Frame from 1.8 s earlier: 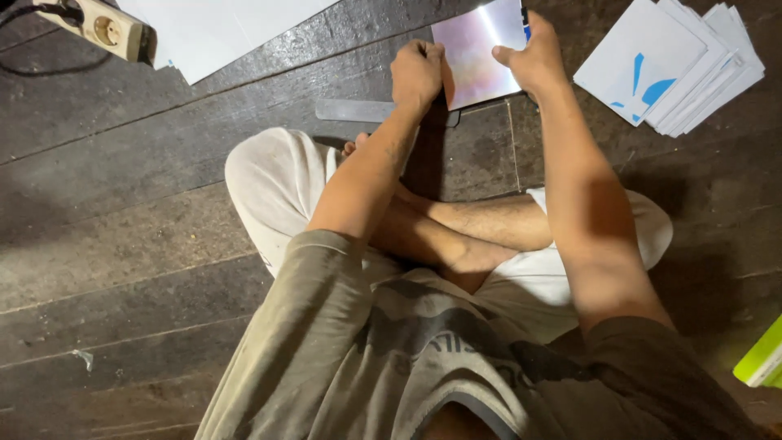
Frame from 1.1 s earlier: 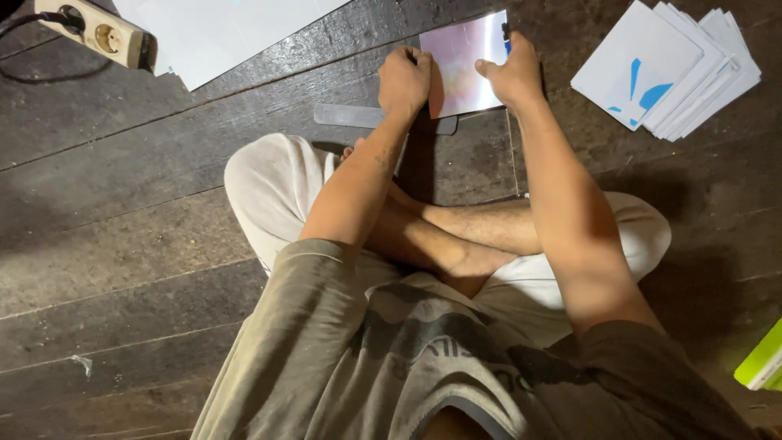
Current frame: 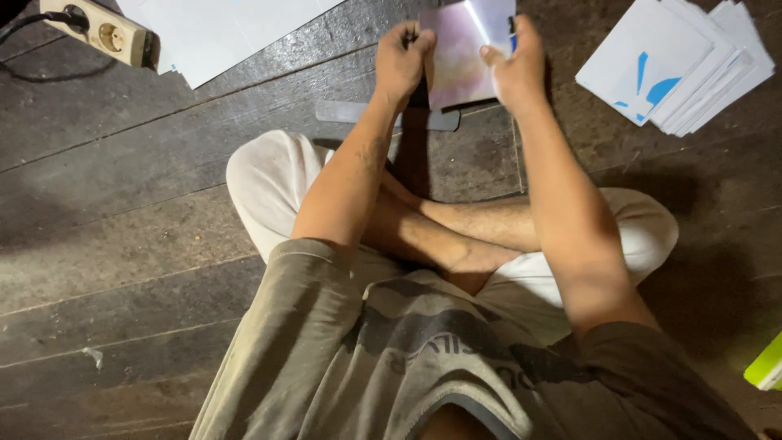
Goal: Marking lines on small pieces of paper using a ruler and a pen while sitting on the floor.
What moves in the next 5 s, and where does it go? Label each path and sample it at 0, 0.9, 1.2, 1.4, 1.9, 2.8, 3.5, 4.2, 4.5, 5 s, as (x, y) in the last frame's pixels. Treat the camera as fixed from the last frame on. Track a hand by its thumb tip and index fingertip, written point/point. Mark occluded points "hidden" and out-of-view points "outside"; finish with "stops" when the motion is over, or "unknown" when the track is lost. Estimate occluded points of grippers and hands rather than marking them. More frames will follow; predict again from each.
pink glossy paper square: (468, 53) (491, 71) (456, 66) (456, 64) (450, 65) (450, 59) (452, 56) (447, 57) (448, 62) (436, 66)
metal ruler: (379, 115) (379, 115) (379, 115) (379, 115) (387, 124) (428, 49) (430, 20) stops
blue pen: (514, 44) (541, 90) (497, 52) (491, 60) (503, 79) (513, 72) (507, 41) (512, 0) (476, 50) (451, 48)
left hand: (429, 38)/(429, 37) (412, 34)/outside (415, 63)/(419, 35) (423, 57)/(423, 33) (404, 141)/(402, 97) (435, 61)/(427, 43) (445, 65)/(420, 15) (408, 27)/(415, 20) (409, 40)/outside (406, 34)/outside
right hand: (488, 52)/(507, 19) (514, 77)/(529, 59) (472, 64)/(498, 39) (474, 61)/(491, 40) (464, 56)/(485, 35) (464, 48)/(504, 33) (469, 32)/(476, 0) outside (468, 41)/(471, 47) (437, 48)/(452, 49)

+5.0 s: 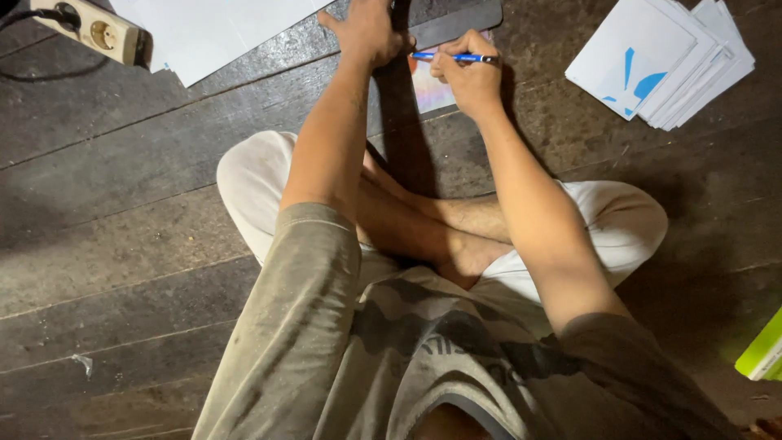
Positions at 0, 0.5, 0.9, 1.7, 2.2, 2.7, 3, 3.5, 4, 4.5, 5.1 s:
pink glossy paper square: (437, 73) (432, 74) (446, 65) (464, 73) (465, 74) (436, 100) (447, 77) (447, 79) (454, 55) (452, 63) (456, 67)
metal ruler: (430, 32) (429, 30) (433, 30) (496, 124) (600, 105) (595, 75) (541, 63) (524, 74) (520, 68) (517, 70) (490, 56)
blue pen: (455, 57) (452, 55) (480, 45) (551, 122) (656, 146) (617, 133) (573, 113) (563, 123) (561, 118) (563, 112) (551, 68)
left hand: (406, 41)/outside (407, 41)/outside (413, 42)/outside (444, 124)/(450, 95) (452, 64)/(465, 13) (453, 143)/(446, 86) (480, 100)/(450, 52) (470, 98)/(435, 52) (491, 79)/(439, 35) (462, 84)/(437, 35) (470, 78)/(410, 48)
right hand: (439, 58)/(455, 59) (441, 52)/(456, 55) (468, 37)/(489, 38) (552, 97)/(544, 95) (610, 136)/(639, 117) (577, 117)/(602, 112) (535, 106)/(563, 100) (525, 113)/(551, 109) (522, 109)/(546, 98) (527, 103)/(546, 75) (511, 72)/(513, 43)

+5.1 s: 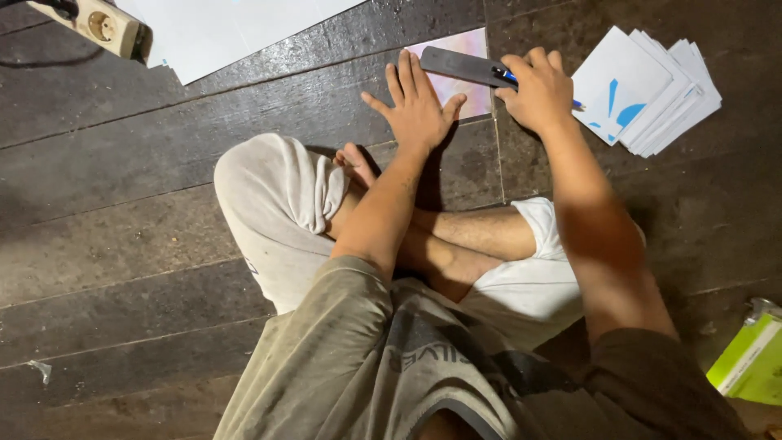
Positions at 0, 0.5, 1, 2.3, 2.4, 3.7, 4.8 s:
pink glossy paper square: (451, 81) (451, 80) (449, 76) (450, 88) (450, 89) (450, 81) (399, 91)
metal ruler: (486, 72) (480, 59) (475, 53) (456, 48) (455, 48) (446, 44) (556, 134)
blue pen: (538, 89) (536, 58) (528, 58) (498, 64) (498, 64) (514, 50) (594, 153)
left hand: (464, 92)/(409, 59) (470, 99)/(408, 51) (469, 94)/(406, 48) (446, 82)/(407, 55) (429, 68)/(408, 54) (413, 49)/(395, 36) (384, 108)/(355, 67)
right hand: (501, 90)/(505, 63) (487, 71)/(482, 36) (482, 65)/(480, 29) (463, 62)/(462, 35) (464, 61)/(462, 32) (478, 67)/(494, 12) (562, 155)/(574, 134)

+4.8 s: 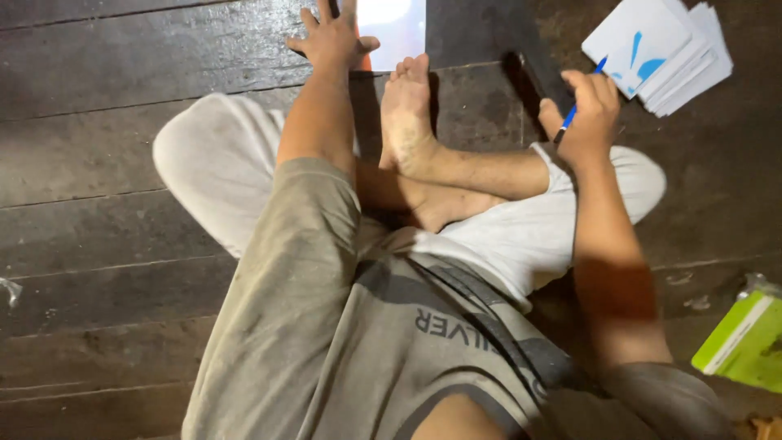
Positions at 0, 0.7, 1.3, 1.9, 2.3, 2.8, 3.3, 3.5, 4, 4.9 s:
pink glossy paper square: (391, 29) (393, 45) (392, 40) (402, 52) (402, 55) (393, 58) (405, 54) (405, 53) (398, 64) (416, 79)
metal ruler: (546, 78) (456, 43) (413, 6) (416, 12) (416, 12) (413, 12) (415, 13) (417, 12) (404, 23) (502, 26)
blue pen: (580, 100) (498, 75) (429, 28) (438, 30) (433, 42) (409, 32) (497, 35) (518, 43) stops
left hand: (373, 44)/outside (381, 46)/(355, 12) (390, 39)/(356, 7) (369, 11)/outside (378, 9)/outside (373, 9)/(345, 9) (373, 6)/(341, 4) (370, 13)/outside (368, 36)/(365, 5) (400, 99)/(408, 54)
right hand: (549, 102)/(563, 78) (467, 79)/(477, 50) (416, 19)/outside (430, 11)/(437, 12) (423, 38)/(428, 32) (398, 27)/(407, 31) (491, 29)/(501, 32) (515, 36)/(522, 30) (480, 68)/(476, 33) (486, 47)/(514, 19)

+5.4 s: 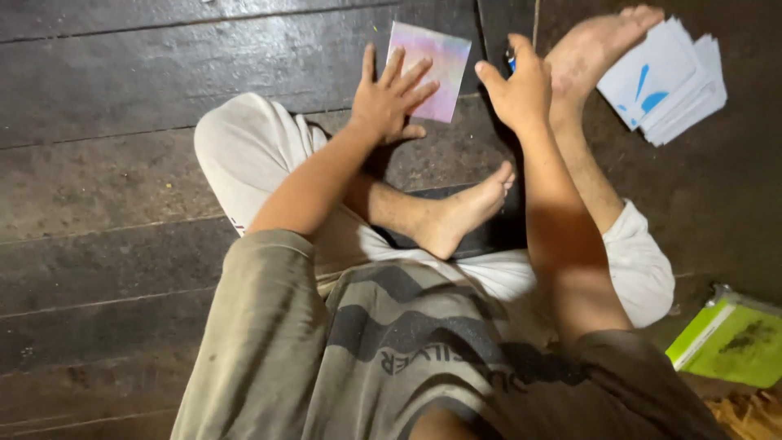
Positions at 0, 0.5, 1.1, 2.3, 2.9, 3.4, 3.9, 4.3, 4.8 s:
pink glossy paper square: (428, 71) (408, 48) (408, 50) (408, 51) (412, 54) (407, 59) (413, 43) (415, 52) (408, 78)
metal ruler: (499, 31) (447, 27) (420, 15) (430, 11) (430, 13) (420, 18) (438, 75) (507, 32) (525, 34)
blue pen: (513, 64) (503, 58) (459, 30) (427, 30) (448, 34) (529, 49) (491, 84) (537, 46) (540, 53)
left hand: (426, 128)/(433, 72) (401, 73)/(364, 14) (399, 73)/(369, 17) (384, 7)/(363, 9) (377, 8)/(359, 4) (381, 27)/outside (407, 88)/(406, 57) (420, 41)/(412, 2) (394, 102)/(401, 63)
right hand: (485, 69)/(511, 38) (464, 54)/(468, 18) (425, 31)/(426, 1) (419, 28)/(429, 29) (438, 29)/(447, 33) (529, 30)/(536, 16) (462, 89)/(459, 56) (519, 62)/(534, 28) (514, 62)/(538, 37)

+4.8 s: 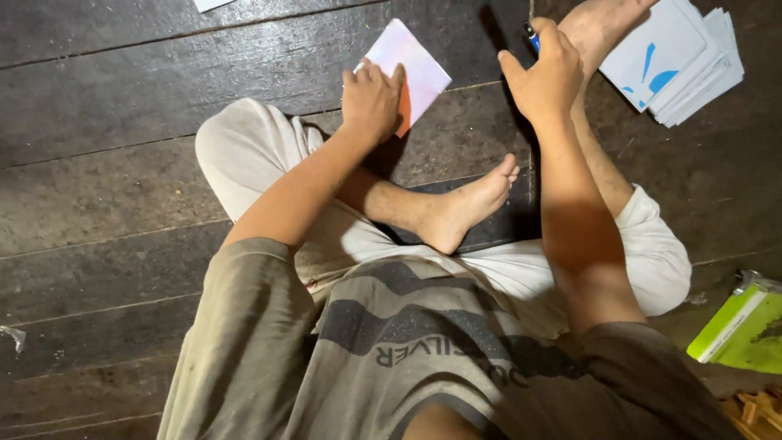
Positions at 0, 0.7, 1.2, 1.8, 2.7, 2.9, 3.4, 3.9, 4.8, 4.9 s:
pink glossy paper square: (404, 76) (426, 88) (426, 95) (404, 42) (402, 43) (396, 36) (402, 37) (397, 37) (402, 38) (403, 39)
metal ruler: (518, 24) (496, 21) (495, 35) (466, 29) (419, 19) (408, 13) (424, 42) (405, 9) outside outside
blue pen: (535, 43) (515, 47) (513, 53) (491, 49) (475, 38) (466, 31) (459, 41) (448, 4) (444, 10) (435, 12)
left hand: (391, 102)/(396, 62) (433, 111)/(388, 64) (422, 114)/(391, 54) (376, 44)/(364, 5) (418, 61)/(341, 14) (416, 56)/(332, 16) (406, 63)/outside (405, 56)/(364, 10) outside/(353, 4) outside/(354, 7)
right hand: (509, 54)/(531, 27) (491, 62)/(512, 34) (489, 64)/(511, 35) (471, 68)/(487, 31) (439, 41)/(431, 4) (427, 41)/(422, 6) (424, 52)/(417, 21) (410, 28)/outside outside/(448, 3) (428, 10)/(433, 9)

